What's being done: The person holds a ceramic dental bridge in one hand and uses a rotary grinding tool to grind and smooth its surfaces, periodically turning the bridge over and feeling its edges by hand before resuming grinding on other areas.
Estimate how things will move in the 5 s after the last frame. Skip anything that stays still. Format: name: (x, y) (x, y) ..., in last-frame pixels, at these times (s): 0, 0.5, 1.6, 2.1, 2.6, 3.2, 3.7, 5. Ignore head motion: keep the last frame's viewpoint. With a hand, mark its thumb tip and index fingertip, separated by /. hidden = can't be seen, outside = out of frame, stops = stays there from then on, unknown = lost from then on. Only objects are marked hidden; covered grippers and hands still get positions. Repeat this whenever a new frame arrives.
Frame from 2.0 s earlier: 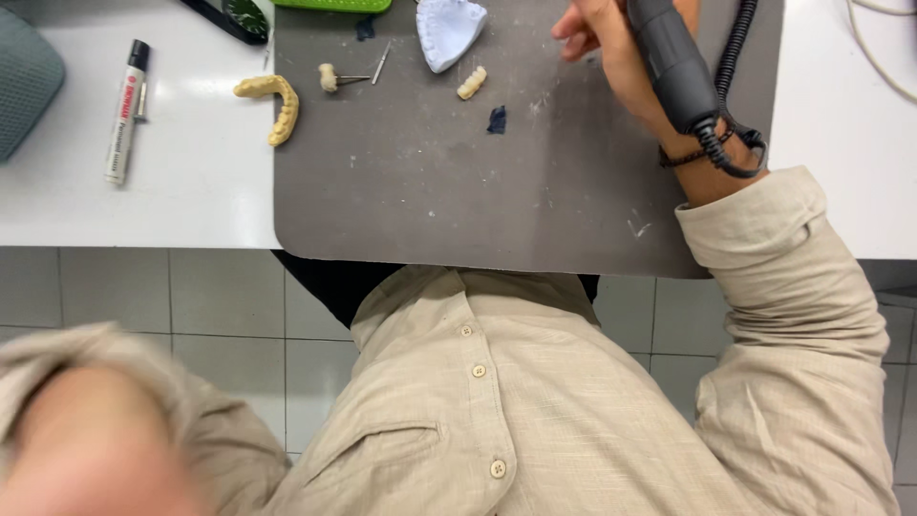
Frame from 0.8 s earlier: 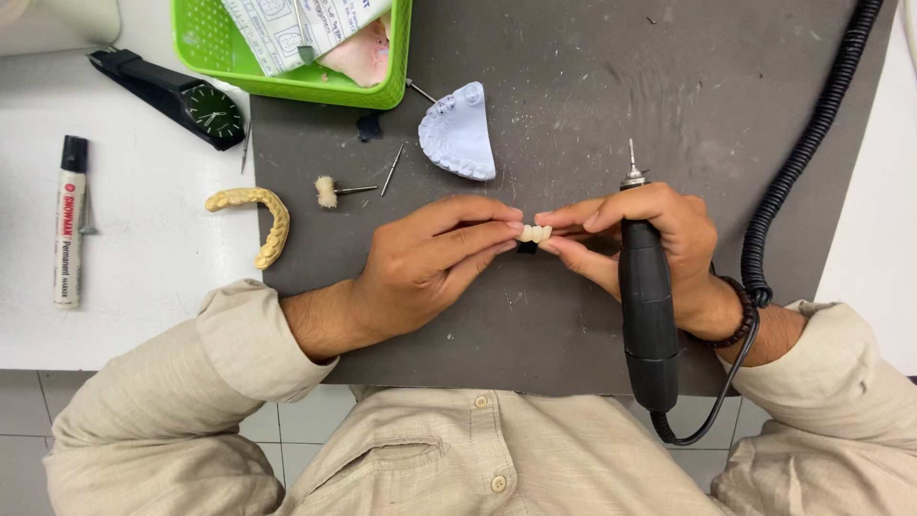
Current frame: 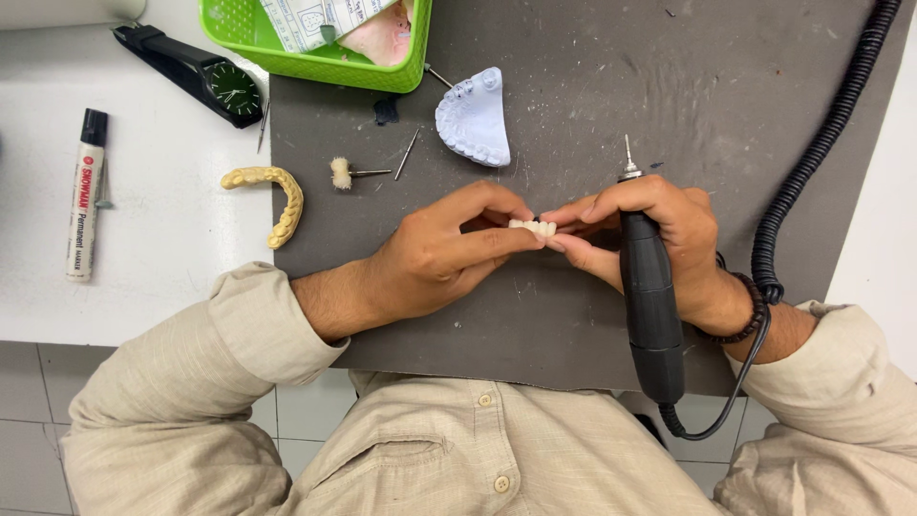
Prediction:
ivory ceramic dental bridge: (533, 228) (535, 218) (526, 257) (520, 161) (520, 151) (537, 180) (552, 238) (547, 268)
black corded rotary grinding tool: (649, 291) (646, 284) (650, 311) (634, 286) (603, 256) (607, 249) (663, 314) (765, 338)
left hand: (519, 251)/(540, 236) (516, 232)/(524, 201) (528, 281)/(535, 234) (480, 194)/(490, 171) (501, 204)/(511, 159) (511, 207)/(527, 171) (532, 258)/(540, 221) (535, 281)/(549, 249)
right hand: (561, 240)/(589, 207) (556, 236)/(590, 197) (561, 256)/(592, 223) (556, 227)/(585, 199) (536, 209)/(562, 175) (546, 191)/(575, 172) (570, 262)/(629, 228) (590, 292)/(612, 270)

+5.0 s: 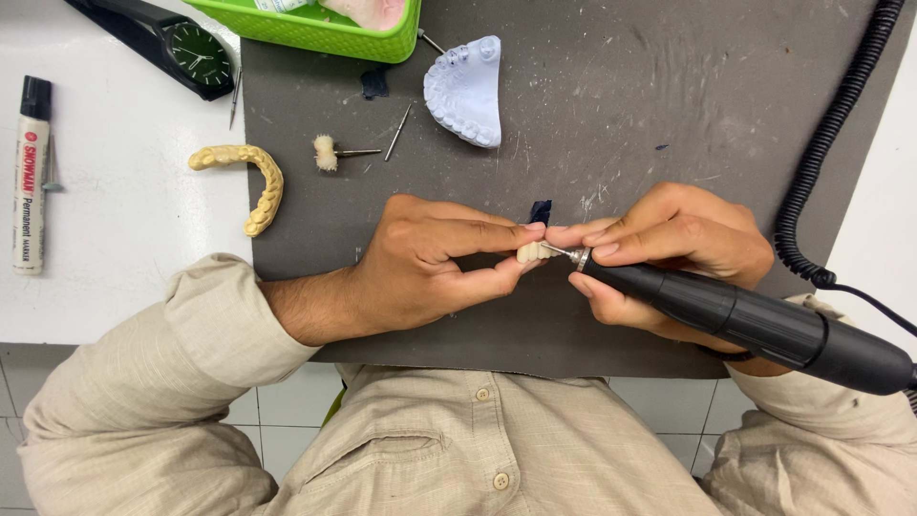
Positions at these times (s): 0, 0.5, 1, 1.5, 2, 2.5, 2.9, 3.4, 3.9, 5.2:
ivory ceramic dental bridge: (534, 252) (533, 254) (533, 257) (535, 257) (535, 255) (535, 258) (533, 259) (535, 258) (534, 258) (549, 323)
black corded rotary grinding tool: (745, 320) (745, 322) (746, 318) (746, 322) (743, 331) (744, 332) (746, 332) (746, 328) (748, 325) (712, 371)
left hand: (521, 264)/(536, 233) (520, 267)/(536, 237) (523, 266)/(537, 238) (523, 267)/(537, 239) (527, 268)/(539, 238) (523, 266)/(537, 235) (524, 268)/(537, 237) (524, 268)/(538, 237) (526, 268)/(537, 241) (521, 324)/(547, 296)
right hand: (576, 276)/(598, 253) (578, 279)/(599, 257) (579, 280)/(598, 254) (578, 283)/(598, 258) (577, 286)/(598, 260) (579, 282)/(601, 258) (579, 287)/(599, 257) (579, 285)/(599, 257) (581, 293)/(598, 264) (582, 355)/(630, 290)

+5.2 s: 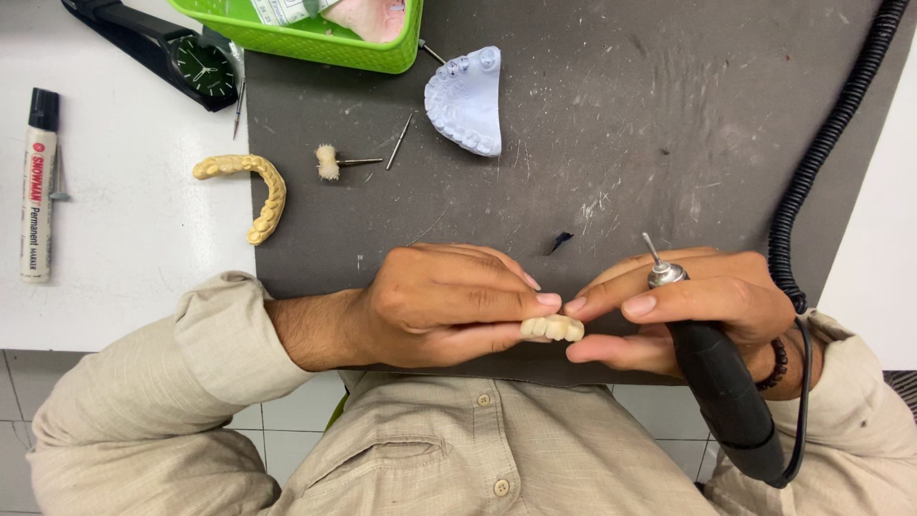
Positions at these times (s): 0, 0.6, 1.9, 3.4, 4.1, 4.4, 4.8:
ivory ceramic dental bridge: (552, 328) (560, 266) (552, 247) (542, 237) (540, 234) stops
black corded rotary grinding tool: (716, 377) (712, 330) (692, 318) (675, 311) (671, 310) stops
left hand: (523, 329)/(549, 301) (500, 232)/(487, 231) (528, 268)/(531, 238) (511, 242)/(524, 228) (509, 234)/(524, 219) stops
right hand: (585, 360)/(633, 295) (591, 279)/(633, 229) (581, 255)/(615, 214) (567, 251)/(599, 209) (559, 253)/(593, 208) (560, 249)/(594, 203) (562, 247)/(593, 205)

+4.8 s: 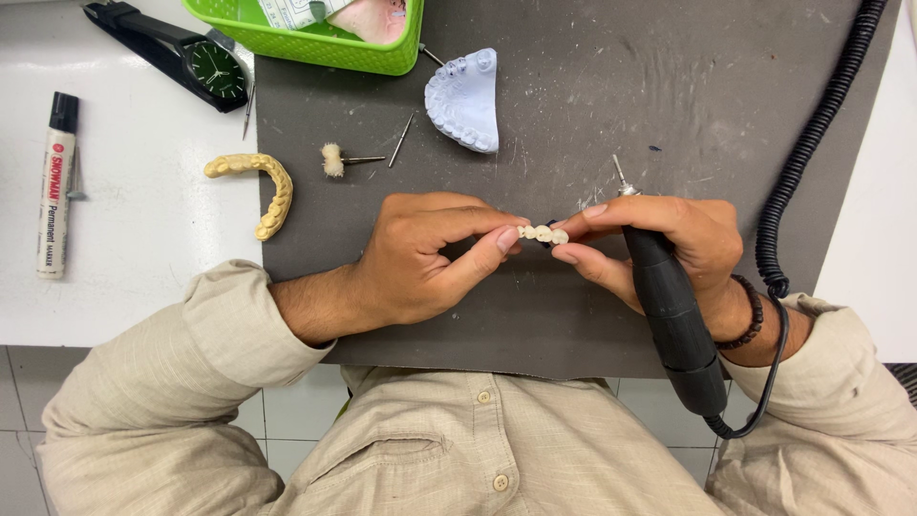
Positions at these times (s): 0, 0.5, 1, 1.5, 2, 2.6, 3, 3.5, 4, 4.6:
ivory ceramic dental bridge: (543, 234) (541, 233) (544, 235) (526, 256) (528, 252) (538, 253) (544, 271) stops
black corded rotary grinding tool: (669, 308) (669, 309) (670, 308) (663, 315) (681, 309) (706, 295) (764, 306) (737, 365) (736, 363) (741, 356)
left hand: (511, 238)/(524, 226) (511, 237)/(523, 217) (513, 245)/(527, 227) (529, 274)/(536, 237) (528, 274)/(536, 235) (529, 271)/(539, 237) (534, 284)/(549, 258) stops
right hand: (563, 251)/(592, 208) (563, 248)/(593, 207) (566, 246)/(593, 206) (558, 250)/(571, 219) (561, 257)/(580, 213) (573, 251)/(584, 202) (617, 283)/(628, 250) (578, 320)/(598, 290) (576, 317)/(593, 288) (579, 312)/(600, 281)

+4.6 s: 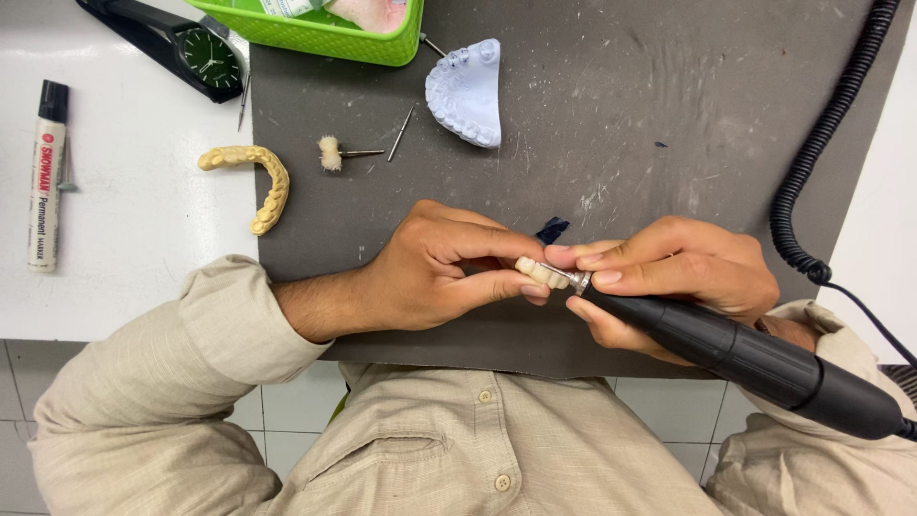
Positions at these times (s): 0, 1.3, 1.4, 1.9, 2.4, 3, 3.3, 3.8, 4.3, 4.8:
black corded rotary grinding tool: (741, 354) (729, 361) (724, 363) (727, 359) (724, 361) (722, 363) (720, 365) (726, 360) (722, 364) (719, 366)
right hand: (579, 308)/(600, 277) (566, 307)/(584, 280) (569, 304)/(586, 278) (569, 304)/(589, 276) (566, 305)/(583, 278) stops

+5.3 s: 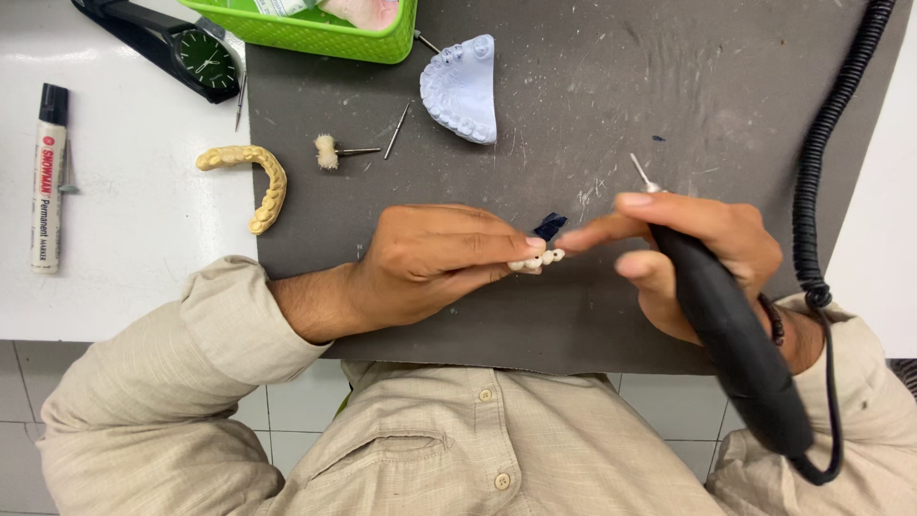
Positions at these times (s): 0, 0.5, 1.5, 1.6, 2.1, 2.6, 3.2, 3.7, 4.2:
black corded rotary grinding tool: (728, 330) (660, 324) (752, 331) (751, 333) (743, 341) (742, 349) (739, 349) (741, 351) (736, 356)
left hand: (514, 272)/(536, 246) (522, 265)/(542, 248) (534, 279)/(548, 247) (533, 279)/(547, 247) (528, 277)/(543, 247) stops
right hand: (599, 269)/(619, 207) (563, 268)/(595, 229) (582, 292)/(598, 261) (577, 292)/(593, 263) (572, 295)/(588, 266) (570, 298)/(586, 271) (566, 297)/(582, 270) stops

